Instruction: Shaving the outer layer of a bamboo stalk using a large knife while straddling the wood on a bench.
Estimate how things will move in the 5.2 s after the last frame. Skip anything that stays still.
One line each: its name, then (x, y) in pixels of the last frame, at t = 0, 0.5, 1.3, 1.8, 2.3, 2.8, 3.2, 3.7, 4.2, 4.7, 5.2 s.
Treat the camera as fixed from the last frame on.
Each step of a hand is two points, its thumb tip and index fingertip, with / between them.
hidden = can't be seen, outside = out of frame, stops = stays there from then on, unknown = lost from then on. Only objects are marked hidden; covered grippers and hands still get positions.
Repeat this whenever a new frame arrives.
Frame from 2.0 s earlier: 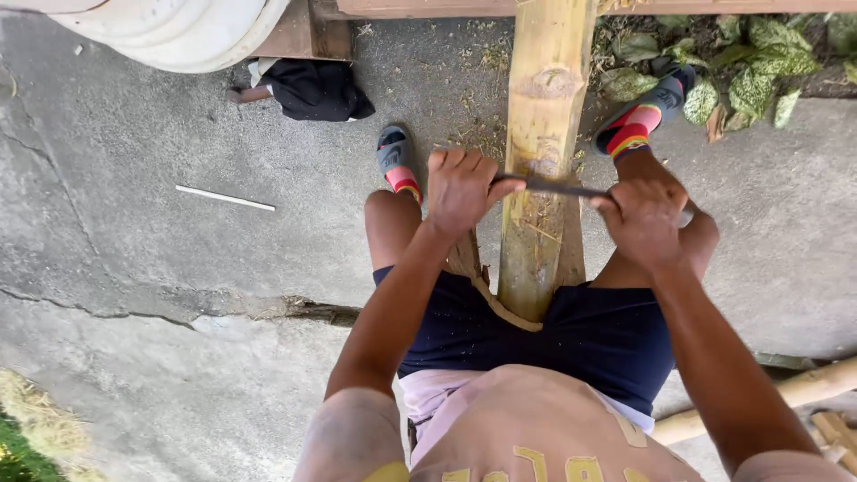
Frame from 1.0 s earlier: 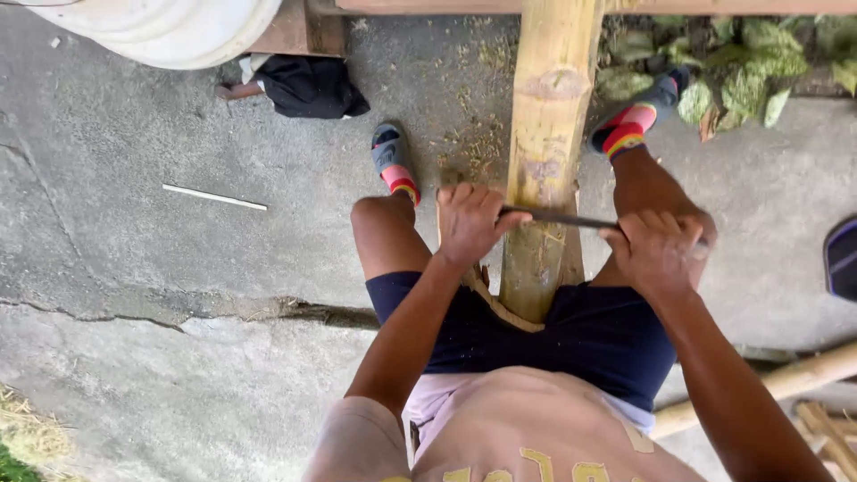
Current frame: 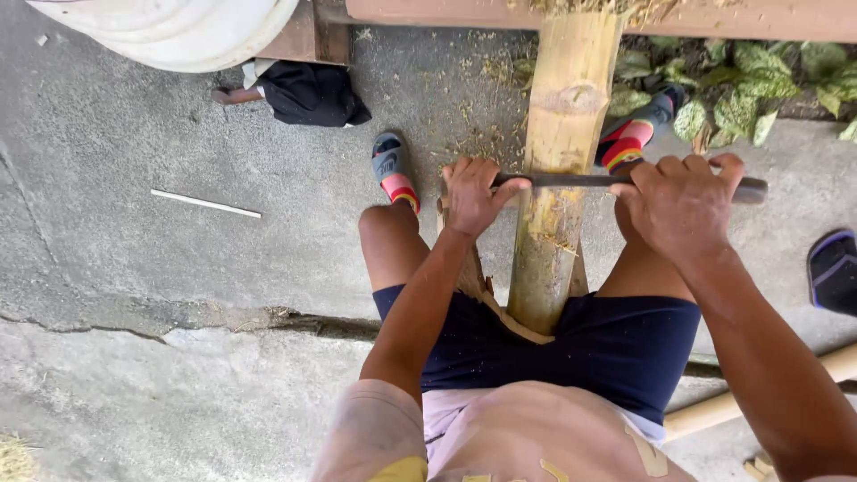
large dark knife: (600, 181) (581, 233) (566, 139) (565, 132) (555, 131) (546, 187) (558, 124) (556, 125) (544, 214) (528, 121) (533, 112)
thick bamboo stalk: (560, 158) (560, 158) (560, 158) (560, 158) (560, 158) (560, 158) (560, 158) (560, 158) (560, 158) (534, 163) (536, 159)
left hand: (527, 180)/(496, 180) (523, 222)/(488, 216) (538, 136)/(497, 128) (550, 128)/(509, 113) (541, 122)/(502, 115) (533, 177)/(496, 173) (543, 116)/(501, 110) (546, 117)/(507, 107) (513, 202)/(480, 191) (547, 155)/(486, 147) (578, 171)/(489, 150)
right hand: (617, 180)/(649, 185) (596, 231)/(622, 242) (581, 152)/(596, 161) (574, 151)/(586, 162) (565, 148)/(580, 162) (552, 199)/(563, 211) (568, 142)/(580, 150) (564, 143)/(578, 157) (562, 233)/(568, 209) (560, 180)/(570, 172) (555, 170)/(567, 170)

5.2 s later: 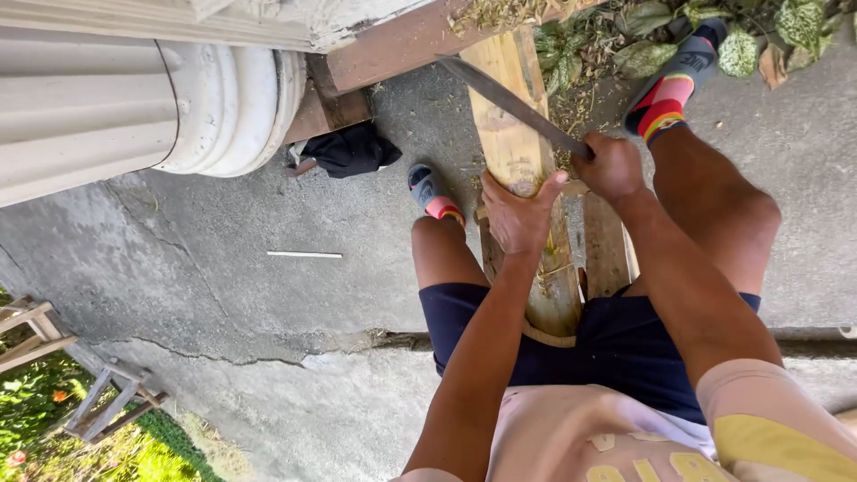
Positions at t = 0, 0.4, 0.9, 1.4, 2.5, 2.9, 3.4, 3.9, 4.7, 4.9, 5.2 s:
large dark knife: (529, 118) (535, 161) (567, 132) (534, 116) (536, 139) (565, 87) (518, 160) (517, 160) (518, 152) (534, 121) (542, 135)
right hand: (571, 169)/(584, 165) (564, 183)/(572, 175) (570, 169)/(583, 167) (573, 154)/(587, 154) (577, 164)/(589, 170) (583, 145)/(593, 144) (568, 176)/(581, 171) (573, 174)/(587, 165) (585, 166)/(598, 166) (584, 165)/(598, 165) (585, 157)/(601, 160)

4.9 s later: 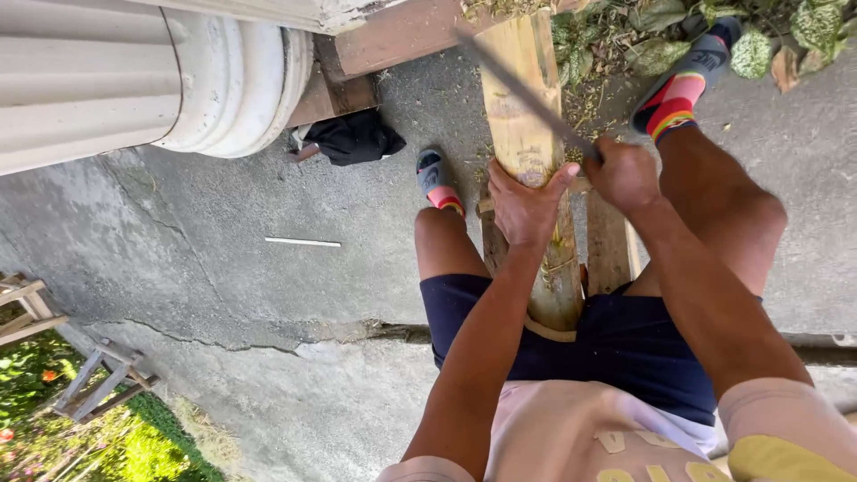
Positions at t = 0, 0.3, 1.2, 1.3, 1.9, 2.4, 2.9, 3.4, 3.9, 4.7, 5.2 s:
large dark knife: (538, 108) (545, 123) (596, 73) (595, 83) (506, 72) (499, 30) (518, 16) (504, 81) (500, 123) (509, 92) (525, 36)
left hand: (579, 169)/(487, 160) (579, 169)/(487, 163) (561, 155)/(491, 146) (524, 131)/(461, 109) (608, 241)/(585, 237) (614, 237)/(590, 235) (614, 242)/(589, 240) (607, 234)/(590, 238) (613, 234)/(585, 236) stops
right hand: (587, 156)/(601, 156) (588, 147)/(604, 151) (614, 143)/(631, 141) (630, 138)/(641, 142) (561, 65)/(588, 79) (557, 42)/(588, 62) (563, 41)/(589, 58) (553, 109)/(589, 118) (552, 99)/(571, 115) (548, 102)/(588, 102) (567, 48)/(604, 74)

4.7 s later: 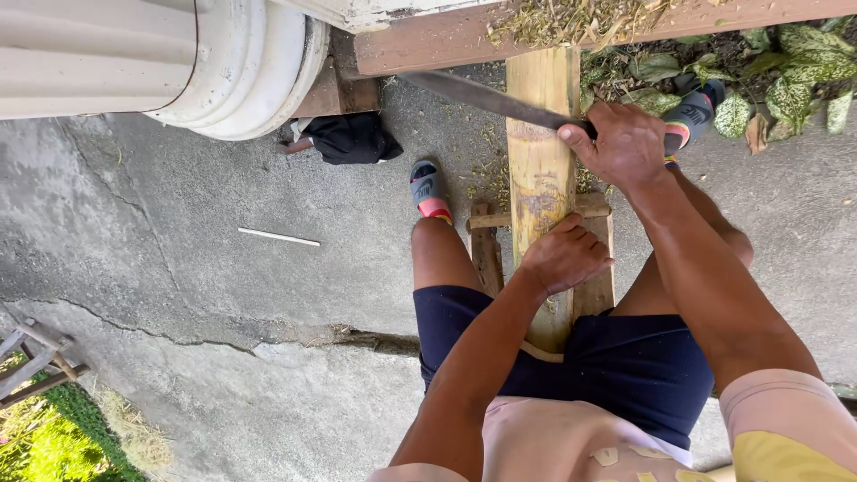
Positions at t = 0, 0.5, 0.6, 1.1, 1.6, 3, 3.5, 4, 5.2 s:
large dark knife: (529, 114) (552, 64) (534, 81) (551, 61) (543, 96) (589, 186) (588, 214) (578, 223) (582, 171)
thick bamboo stalk: (542, 194) (543, 193) (541, 189) (545, 194) (547, 194) (552, 214) (543, 208) stops
left hand: (610, 262)/(587, 259) (615, 264)/(586, 261) (611, 259)/(587, 255) (613, 265)/(587, 261) (615, 266)/(584, 263) (559, 220)/(535, 189) (523, 208)/(502, 170) (499, 221)/(489, 209) (496, 153)/(481, 158)
right hand: (568, 130)/(601, 135) (593, 82)/(618, 112) (569, 119)/(607, 129) (594, 100)/(610, 119) (586, 125)/(612, 139) (583, 206)/(589, 224) (606, 225)/(626, 215) (620, 214)/(646, 229) (638, 152)/(656, 174)

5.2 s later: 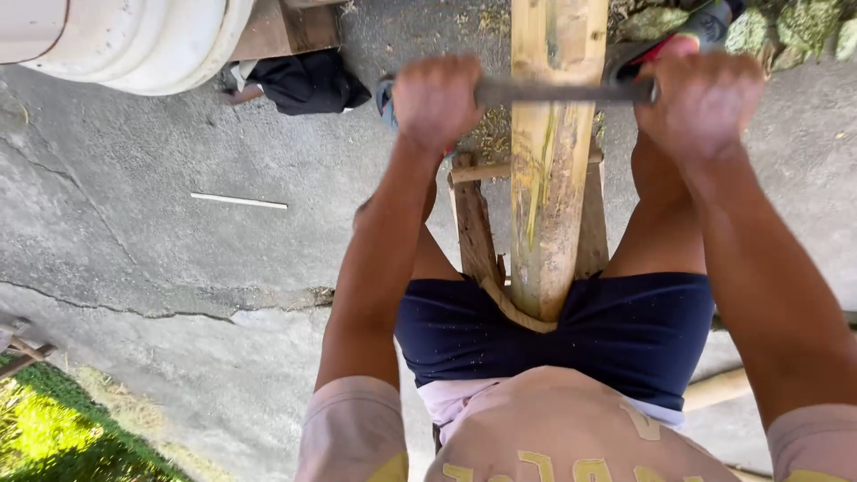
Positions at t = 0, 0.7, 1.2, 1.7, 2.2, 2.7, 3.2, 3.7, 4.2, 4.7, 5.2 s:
large dark knife: (584, 92) (580, 113) (578, 1) (587, 215) (586, 190) (586, 167) (582, 163) (588, 118) (591, 171) (593, 149) (589, 184)
left hand: (482, 77)/(464, 85) (479, 106)/(465, 106) (467, 17)/(448, 5) (495, 198)/(488, 201) (492, 175)/(481, 183) (490, 163)/(482, 163) (482, 159)/(476, 157) (502, 105)/(473, 111) (500, 162)/(482, 162) (499, 147)/(478, 142) (499, 156)/(479, 169)
right hand: (650, 63)/(670, 90) (649, 98)/(657, 116) (701, 21)/(696, 19) (644, 204)/(652, 209) (649, 153)/(674, 190) (649, 141)/(664, 164) (646, 148)/(659, 171) (661, 100)/(680, 127) (653, 159)/(680, 170) (665, 128)/(682, 159) (649, 158)/(673, 182)

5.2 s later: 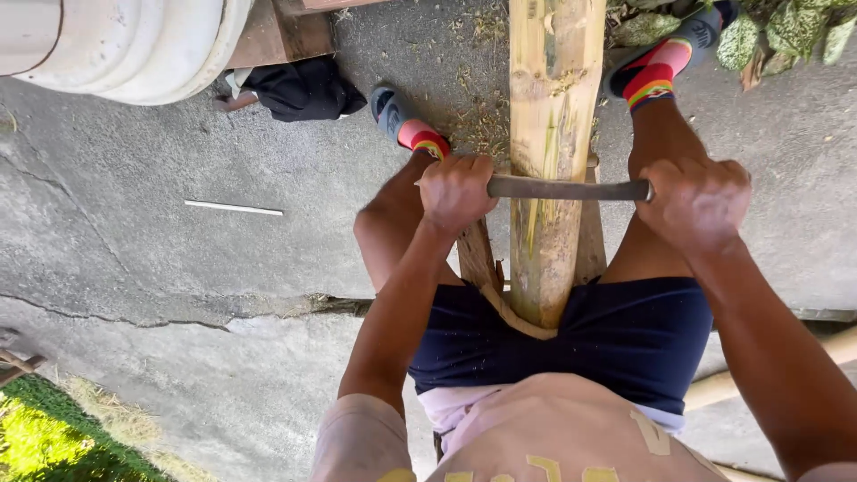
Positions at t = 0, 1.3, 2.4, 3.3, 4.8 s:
large dark knife: (585, 190) (591, 68) (591, 73) (580, 186) (589, 70)
left hand: (496, 162)/(477, 175) (519, 78)/(481, 73) (529, 83)/(489, 74) (533, 186)/(495, 185) (541, 76)/(494, 70)
right hand: (644, 164)/(668, 188) (603, 81)/(644, 90) (604, 87)/(644, 99) (589, 184)/(619, 182) (610, 79)/(641, 91)

